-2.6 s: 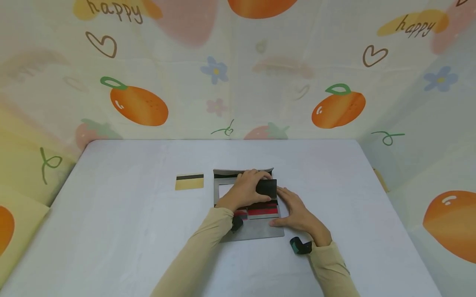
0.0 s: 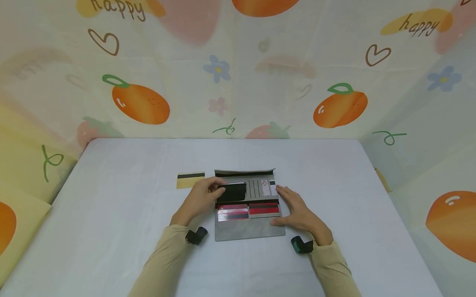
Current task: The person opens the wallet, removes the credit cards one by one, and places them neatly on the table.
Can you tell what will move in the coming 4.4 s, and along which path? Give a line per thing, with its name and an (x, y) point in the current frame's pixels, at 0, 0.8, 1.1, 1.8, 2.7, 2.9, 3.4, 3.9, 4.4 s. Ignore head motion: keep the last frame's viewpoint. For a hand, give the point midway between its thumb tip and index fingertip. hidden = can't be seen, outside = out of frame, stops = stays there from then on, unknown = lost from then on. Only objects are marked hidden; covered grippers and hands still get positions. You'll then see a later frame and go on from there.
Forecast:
black card: (231, 192) (205, 190) (197, 187) (174, 185) (158, 183) stops
left hand: (221, 187) (193, 183) (185, 181) (160, 178) (144, 172) (144, 172) (141, 172) stops

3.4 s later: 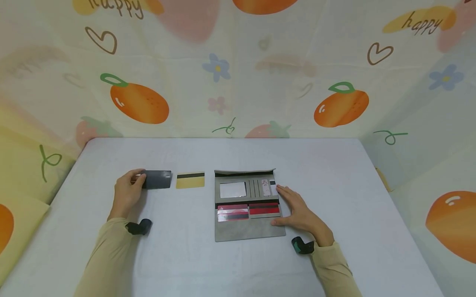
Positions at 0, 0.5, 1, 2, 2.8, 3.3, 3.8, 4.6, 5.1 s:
left hand: (140, 171) (139, 172) (138, 172) (148, 172) (169, 177) (182, 181) (191, 180) (210, 182) (224, 183)

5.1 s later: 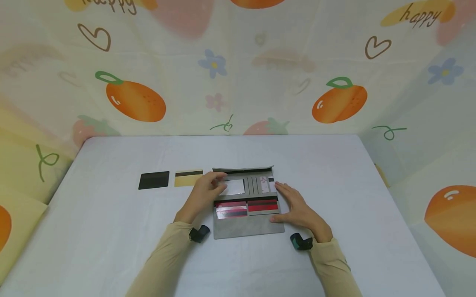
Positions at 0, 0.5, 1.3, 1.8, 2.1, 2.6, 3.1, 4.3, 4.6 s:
left hand: (222, 181) (236, 182) (252, 182) (257, 181) (259, 182) (261, 183) stops

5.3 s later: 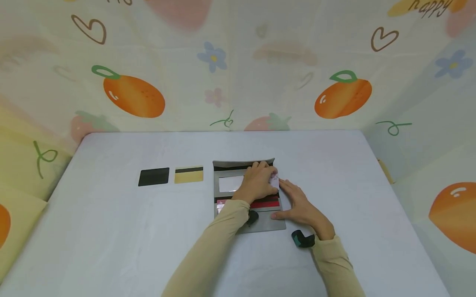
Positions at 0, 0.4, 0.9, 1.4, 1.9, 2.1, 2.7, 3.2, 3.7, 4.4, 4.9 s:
pale pink floral card: (272, 181) (273, 181) (271, 182) (271, 182) (275, 181) (282, 179) (278, 183) (276, 183) (269, 182) (253, 185) (235, 187)
left hand: (272, 180) (274, 180) (267, 181) (268, 181) (273, 180) (279, 179) (271, 182) (263, 180) (258, 182) (241, 185) (223, 186)

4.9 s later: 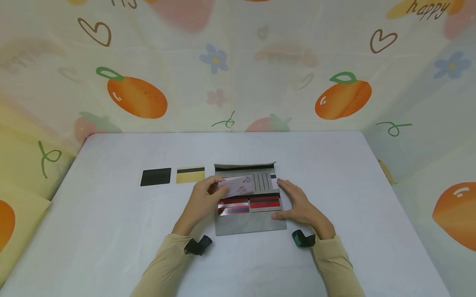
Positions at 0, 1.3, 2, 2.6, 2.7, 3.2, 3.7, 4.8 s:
pale pink floral card: (236, 186) (192, 187) (173, 189) (153, 185) (151, 184) (137, 183) (124, 181) (123, 179)
left hand: (224, 186) (179, 184) (159, 185) (138, 184) (136, 184) (121, 183) (107, 180) (105, 179)

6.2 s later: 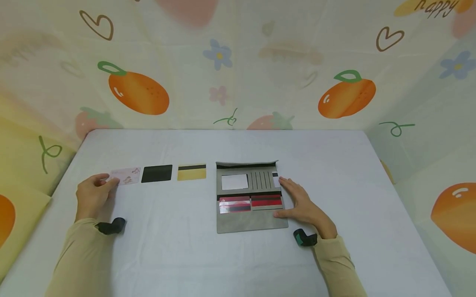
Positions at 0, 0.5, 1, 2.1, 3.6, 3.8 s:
left hand: (110, 177) (109, 177) (107, 176) (143, 174) (217, 183) (224, 182)

